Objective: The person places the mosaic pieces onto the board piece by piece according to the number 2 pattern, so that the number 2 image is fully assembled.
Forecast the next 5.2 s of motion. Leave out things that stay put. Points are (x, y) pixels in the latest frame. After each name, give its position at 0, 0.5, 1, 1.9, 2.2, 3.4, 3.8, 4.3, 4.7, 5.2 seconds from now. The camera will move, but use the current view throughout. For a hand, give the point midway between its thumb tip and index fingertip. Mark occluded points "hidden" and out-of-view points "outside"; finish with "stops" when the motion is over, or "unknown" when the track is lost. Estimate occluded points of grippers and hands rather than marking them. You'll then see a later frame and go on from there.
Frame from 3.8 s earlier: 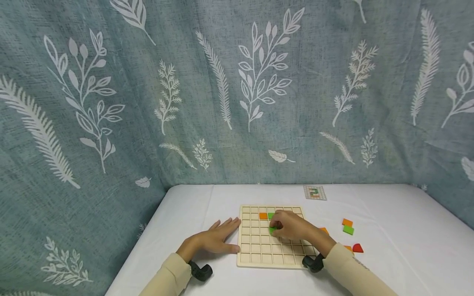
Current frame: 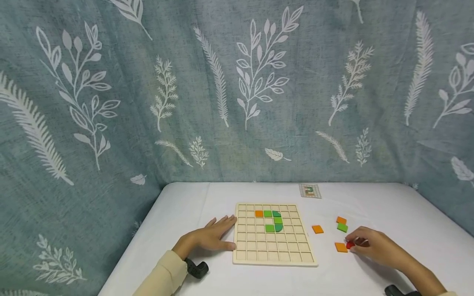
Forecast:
red quarter-circle tile: (350, 244) (351, 245) (351, 242) (331, 230) (317, 225) (267, 218) (262, 221) (259, 223) (260, 226) (260, 229)
right hand: (349, 243) (349, 244) (349, 242) (331, 229) (319, 224) (271, 218) (266, 220) (263, 223) stops

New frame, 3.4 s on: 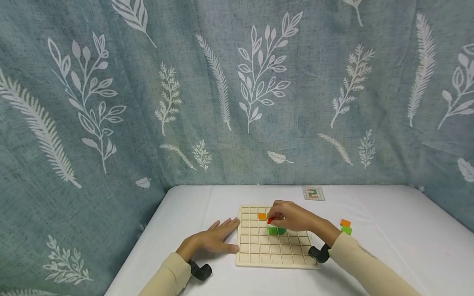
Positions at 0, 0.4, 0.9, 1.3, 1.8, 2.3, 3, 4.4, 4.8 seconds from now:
red quarter-circle tile: (270, 220) (265, 223) (262, 226) (263, 229) stops
right hand: (274, 220) (269, 222) (266, 225) (266, 226) (266, 228) (267, 229) (268, 223) (344, 219) (348, 226)

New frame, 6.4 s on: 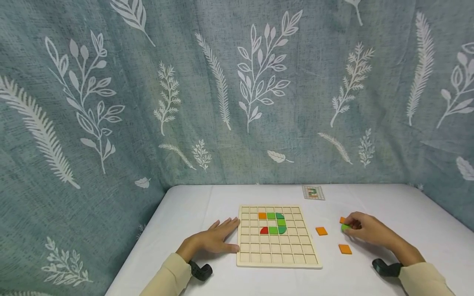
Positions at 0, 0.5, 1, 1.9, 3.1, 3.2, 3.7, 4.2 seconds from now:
light green square tile: (346, 228) (343, 227) (327, 225) (306, 221) (276, 228) (273, 229) (268, 229) (266, 232)
right hand: (345, 226) (341, 225) (326, 222) (307, 219) (277, 225) (275, 226) (270, 227) (269, 230)

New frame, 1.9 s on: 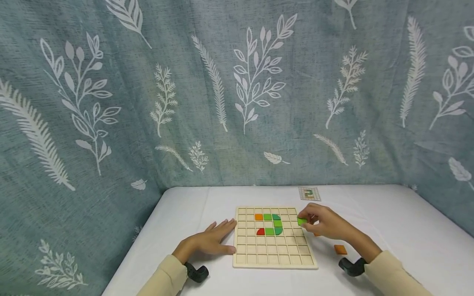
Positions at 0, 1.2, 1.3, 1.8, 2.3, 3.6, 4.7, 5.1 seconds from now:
light green square tile: (302, 222) (272, 229) (270, 230) (265, 230) (263, 233) (260, 240) stops
right hand: (303, 220) (273, 226) (272, 227) (266, 228) (265, 231) (263, 237) (264, 236) (269, 232)

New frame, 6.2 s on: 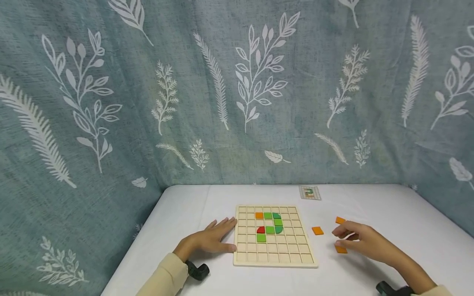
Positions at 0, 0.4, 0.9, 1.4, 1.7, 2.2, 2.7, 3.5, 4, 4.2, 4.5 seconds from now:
orange square tile: (341, 249) (341, 249) (340, 248) (340, 248) (341, 248) (341, 248) (341, 245) (329, 241) (320, 239) (317, 237) (309, 235)
right hand: (334, 235) (342, 240) (340, 244) (338, 244) (339, 246) (339, 246) (338, 243) (327, 238) (321, 237) (317, 234) (310, 233)

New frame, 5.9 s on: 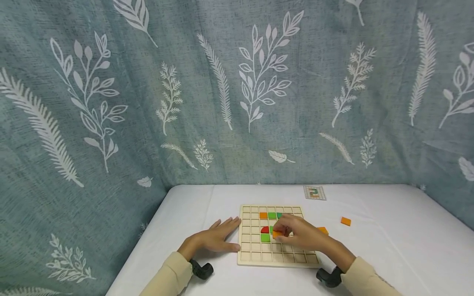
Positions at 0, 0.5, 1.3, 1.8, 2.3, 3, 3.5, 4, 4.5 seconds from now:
orange square tile: (278, 234) (270, 236) (266, 242) (266, 245) stops
right hand: (279, 233) (271, 234) (268, 240) (267, 243) (267, 245) (268, 245) (268, 243) (285, 233) (313, 220)

